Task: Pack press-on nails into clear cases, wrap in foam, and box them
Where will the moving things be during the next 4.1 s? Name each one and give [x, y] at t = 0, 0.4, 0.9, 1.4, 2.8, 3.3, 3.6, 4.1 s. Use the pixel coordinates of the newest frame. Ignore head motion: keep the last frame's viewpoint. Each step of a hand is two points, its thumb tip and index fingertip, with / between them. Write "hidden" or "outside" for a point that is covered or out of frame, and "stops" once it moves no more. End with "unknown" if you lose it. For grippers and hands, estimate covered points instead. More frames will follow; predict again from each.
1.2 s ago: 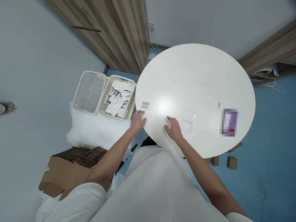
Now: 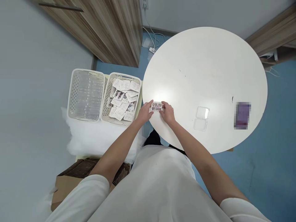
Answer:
clear plastic hinged case: [201, 118] [201, 118] [201, 118] [201, 118] [217, 128] [223, 136] [223, 141] [224, 143]
card of pink press-on nails: [157, 107] [175, 115] [202, 128] [200, 124] [215, 134] [219, 142] [223, 142] [224, 144]
left hand: [153, 112]/[153, 101] [168, 120]/[171, 108] [196, 133]/[200, 122] [194, 129]/[198, 119] [209, 134]/[206, 125] [214, 142]/[209, 130] [217, 143]/[214, 133] [219, 144]/[214, 135]
right hand: [161, 111]/[162, 103] [178, 121]/[180, 110] [205, 134]/[206, 123] [202, 130]/[203, 120] [227, 137]/[222, 128] [236, 141]/[230, 130] [240, 144]/[232, 135] [239, 146]/[233, 135]

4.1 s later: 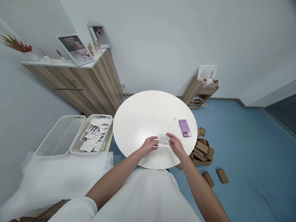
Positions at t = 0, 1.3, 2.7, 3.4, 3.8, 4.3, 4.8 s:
clear plastic hinged case: [164, 141] [167, 136] [120, 133] stops
card of pink press-on nails: [164, 141] [167, 136] [120, 133] stops
left hand: [159, 141]/[159, 138] [164, 139]/[160, 135] [119, 136]/[117, 133] [118, 136]/[116, 133] [119, 138]/[116, 135] [119, 151]/[116, 148] [105, 183]/[98, 183]
right hand: [169, 138]/[167, 134] [171, 139]/[172, 137] [122, 137]/[126, 131] [121, 137]/[126, 131] [122, 139]/[128, 132] [129, 145]/[130, 137] [112, 167]/[111, 164]

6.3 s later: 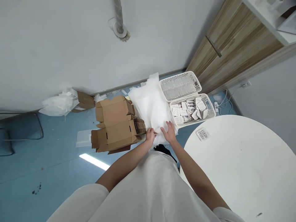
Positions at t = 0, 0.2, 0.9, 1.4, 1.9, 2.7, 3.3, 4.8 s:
white foam wrapping sheet: [152, 110] [151, 111] [152, 111] [148, 110] [146, 110] [190, 145] [215, 185] [205, 176]
left hand: [153, 128]/[154, 131] [151, 129]/[153, 131] [157, 134]/[153, 130] [163, 130]/[163, 128] [160, 131]/[161, 133] [181, 143]/[176, 136] [210, 174]/[207, 164] [201, 183]/[206, 170]
right hand: [162, 129]/[165, 123] [163, 125]/[166, 119] [166, 126]/[167, 122] [163, 127]/[164, 126] [157, 130]/[162, 125] [223, 171]/[218, 163] [233, 216]/[235, 212] [210, 199]/[224, 200]

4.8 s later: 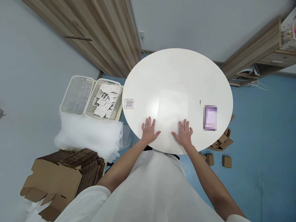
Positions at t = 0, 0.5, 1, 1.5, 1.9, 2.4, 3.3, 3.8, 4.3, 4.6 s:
clear plastic hinged case: [129, 104] [129, 104] [140, 107] [166, 127] [165, 134] [164, 136] [165, 135] [165, 136] [163, 138] [164, 136]
card of pink press-on nails: [129, 104] [129, 104] [140, 107] [167, 127] [166, 131] [164, 136] [166, 135] [165, 136] hidden hidden
left hand: [159, 131]/[154, 120] [126, 109]/[121, 103] [136, 113]/[135, 106] [160, 131]/[162, 126] [160, 138]/[162, 133] [159, 142]/[161, 132] [163, 143]/[164, 134] [162, 140]/[165, 135] [157, 140]/[160, 136] [159, 135]/[161, 134]
right hand: [173, 132]/[180, 122] [135, 112]/[138, 105] [142, 118]/[145, 108] [173, 137]/[170, 130] [173, 144]/[169, 136] [171, 145]/[171, 134] [173, 140]/[171, 142] [167, 145]/[168, 140] [169, 142]/[166, 139] [170, 139]/[167, 135]

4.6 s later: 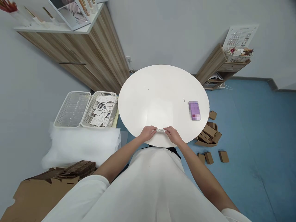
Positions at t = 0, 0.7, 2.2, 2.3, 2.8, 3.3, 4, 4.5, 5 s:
left hand: [156, 131]/[158, 130] [153, 127]/[153, 127] [153, 127]/[154, 124] [152, 125]/[153, 123] [147, 122]/[147, 122] [153, 128]/[155, 124] [154, 131]/[159, 127] [160, 132]/[162, 124] [160, 136]/[163, 131]
right hand: [166, 132]/[163, 129] [164, 125]/[163, 126] [159, 126]/[158, 126] [160, 124]/[159, 123] [166, 123]/[164, 122] [170, 127]/[168, 124] [166, 128]/[168, 125] [163, 127]/[162, 126] [165, 129]/[163, 124]

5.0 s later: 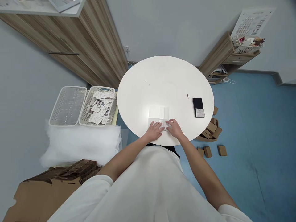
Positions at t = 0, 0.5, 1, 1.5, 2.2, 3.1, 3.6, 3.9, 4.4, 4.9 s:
white foam wrapping sheet: [159, 119] [156, 121] [160, 120] [160, 120] [168, 124] [170, 119] [170, 120] [170, 120] [162, 117] [135, 110]
left hand: [162, 135]/[165, 129] [154, 128]/[145, 125] [159, 129]/[159, 130] [163, 134]/[164, 130] [165, 131]/[166, 126] [166, 125]/[170, 121] [166, 125]/[169, 121] [166, 124]/[163, 118] [161, 123]/[157, 118] [132, 116]/[127, 111]
right hand: [168, 128]/[165, 122] [165, 132]/[162, 125] [165, 132]/[161, 126] [166, 132]/[161, 126] [171, 131]/[170, 129] [178, 120]/[177, 116] [192, 113]/[194, 108] [181, 121]/[180, 116] [169, 122]/[167, 116] [139, 114]/[140, 110]

